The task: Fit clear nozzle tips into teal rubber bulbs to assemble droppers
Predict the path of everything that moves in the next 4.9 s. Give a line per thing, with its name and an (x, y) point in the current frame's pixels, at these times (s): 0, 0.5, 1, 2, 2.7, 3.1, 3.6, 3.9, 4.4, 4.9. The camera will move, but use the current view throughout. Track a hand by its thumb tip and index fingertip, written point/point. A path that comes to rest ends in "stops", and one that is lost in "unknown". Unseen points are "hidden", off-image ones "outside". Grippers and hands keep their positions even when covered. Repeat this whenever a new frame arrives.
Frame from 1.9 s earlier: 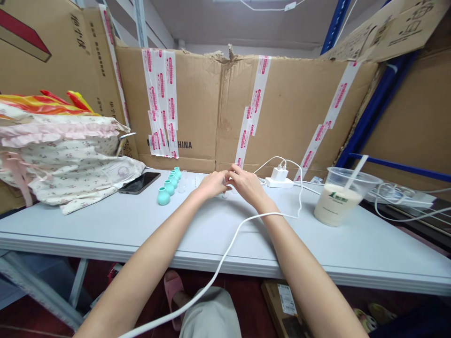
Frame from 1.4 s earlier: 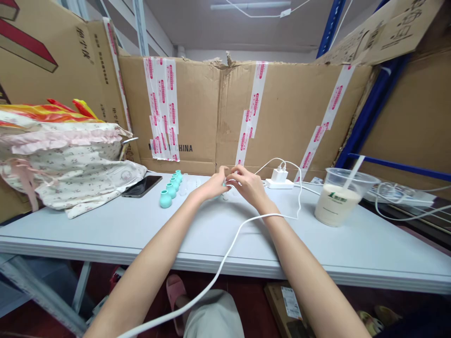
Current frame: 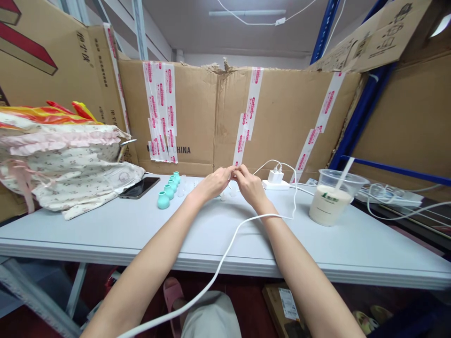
teal rubber bulb: (223, 180) (222, 181) (217, 182) (213, 190) (214, 190) (213, 191) (211, 177) stops
left hand: (229, 180)/(236, 169) (228, 184)/(231, 168) (223, 190)/(226, 181) (214, 198)/(218, 196) (215, 197)/(221, 194) (213, 198)/(218, 196) (217, 182)/(219, 175) (217, 181)/(220, 173) (219, 181)/(221, 174) (220, 183)/(222, 174)
right hand: (235, 176)/(233, 176) (235, 179)/(231, 180) (226, 183)/(227, 182) (223, 192)/(220, 191) (223, 192)/(220, 193) (224, 193)/(218, 191) (233, 179)/(232, 179) (232, 195)/(232, 195) (231, 194)/(230, 195) (233, 198)/(234, 197)

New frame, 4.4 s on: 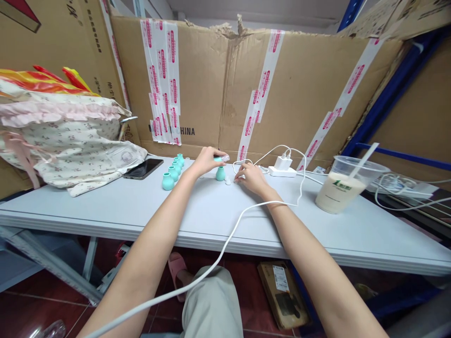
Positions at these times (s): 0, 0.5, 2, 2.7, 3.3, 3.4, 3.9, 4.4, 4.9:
teal rubber bulb: (218, 160) (219, 161) (229, 156) (220, 153) (219, 178) stops
clear plastic cap: (225, 159) (227, 160) (239, 155) (241, 170) (240, 178) stops
left hand: (226, 164)/(228, 157) (227, 166)/(229, 158) (234, 159)/(233, 160) (229, 154)/(225, 153) (223, 178)/(222, 171) (222, 180)/(222, 173) (223, 179)/(223, 173) (223, 179)/(224, 173) (224, 176)/(225, 168)
right hand: (237, 178)/(236, 179) (239, 182)/(239, 182) (240, 157)/(239, 153) (244, 168)/(244, 166) (240, 179)/(239, 175) (240, 179)/(239, 175) (241, 180)/(241, 175) (241, 179)/(241, 173) (243, 169)/(242, 161)

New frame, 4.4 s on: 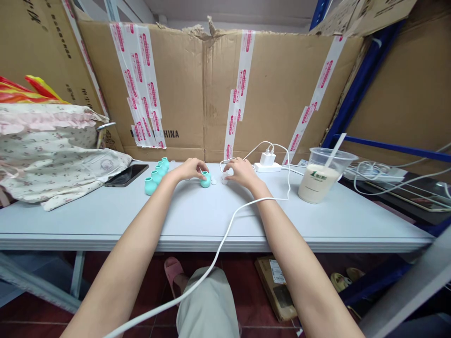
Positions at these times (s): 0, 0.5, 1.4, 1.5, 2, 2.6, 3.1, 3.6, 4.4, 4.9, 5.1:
left hand: (207, 180)/(208, 173) (207, 176)/(209, 168) (206, 176)/(208, 172) (207, 176)/(208, 172) (208, 166)/(207, 166) (194, 152)/(194, 155) (186, 149)/(187, 153) (133, 125)/(142, 127) (127, 147)/(132, 149) (133, 148)/(136, 150) (134, 148)/(136, 150)
right hand: (226, 178)/(225, 172) (226, 167)/(224, 160) (228, 179)/(226, 174) (228, 179)/(226, 174) (227, 178)/(226, 173) (231, 163)/(231, 161) (237, 160)/(235, 158) (235, 160)/(233, 159) (229, 163)/(228, 159) (226, 174)/(226, 170) (228, 177)/(227, 171)

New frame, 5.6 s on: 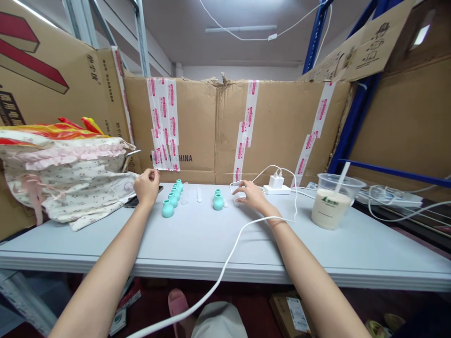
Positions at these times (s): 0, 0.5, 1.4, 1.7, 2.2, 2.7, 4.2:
small white nozzle tip: (225, 205) (225, 205) (232, 174) (233, 171) (218, 172) (224, 177) (232, 182)
left hand: (157, 171)/(158, 173) (162, 172)/(163, 174) (235, 179)/(234, 178) (235, 174)/(233, 173) (222, 175)/(218, 176) (226, 181)/(224, 181) (229, 183)/(227, 181)
right hand: (237, 200)/(235, 194) (229, 196)/(228, 195) (238, 176)/(235, 175) (234, 180)/(231, 179) (228, 201)/(227, 201) (231, 184)/(231, 184) (235, 180)/(235, 181)

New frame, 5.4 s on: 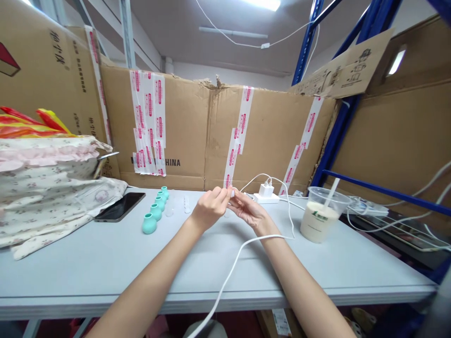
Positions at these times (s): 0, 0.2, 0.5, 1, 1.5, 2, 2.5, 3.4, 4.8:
small white nozzle tip: (232, 192) (233, 193) (233, 196) (230, 195) (229, 191) (229, 190) hidden hidden (259, 216)
clear plastic cap: (228, 212) (228, 212) (228, 212) (228, 212) (228, 212) (228, 212) (228, 212) (227, 212) (217, 189)
left hand: (227, 196)/(234, 186) (229, 197)/(235, 187) (229, 199)/(233, 191) (227, 199)/(231, 194) (222, 194)/(229, 184) (226, 198)/(228, 182) (214, 191)/(214, 182) (208, 186)/(210, 190) (220, 192)/(221, 182)
right hand: (234, 191)/(233, 190) (233, 191)/(233, 191) (231, 194)/(232, 193) (230, 197)/(229, 196) (232, 190)/(228, 188) (233, 189)/(232, 188) (263, 208)/(256, 207) (229, 213)/(229, 206) (225, 213)/(224, 213)

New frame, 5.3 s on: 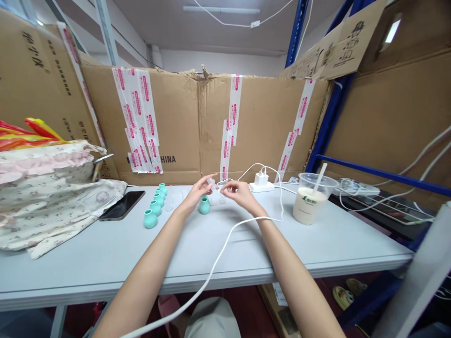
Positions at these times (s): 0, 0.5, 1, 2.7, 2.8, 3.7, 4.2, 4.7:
clear plastic cap: (213, 185) (217, 189) (218, 194) (221, 193) (221, 193) (221, 192) (222, 194) (220, 191)
left hand: (215, 185)/(218, 175) (220, 191)/(223, 180) (221, 190)/(226, 187) (225, 194)/(219, 187) unknown

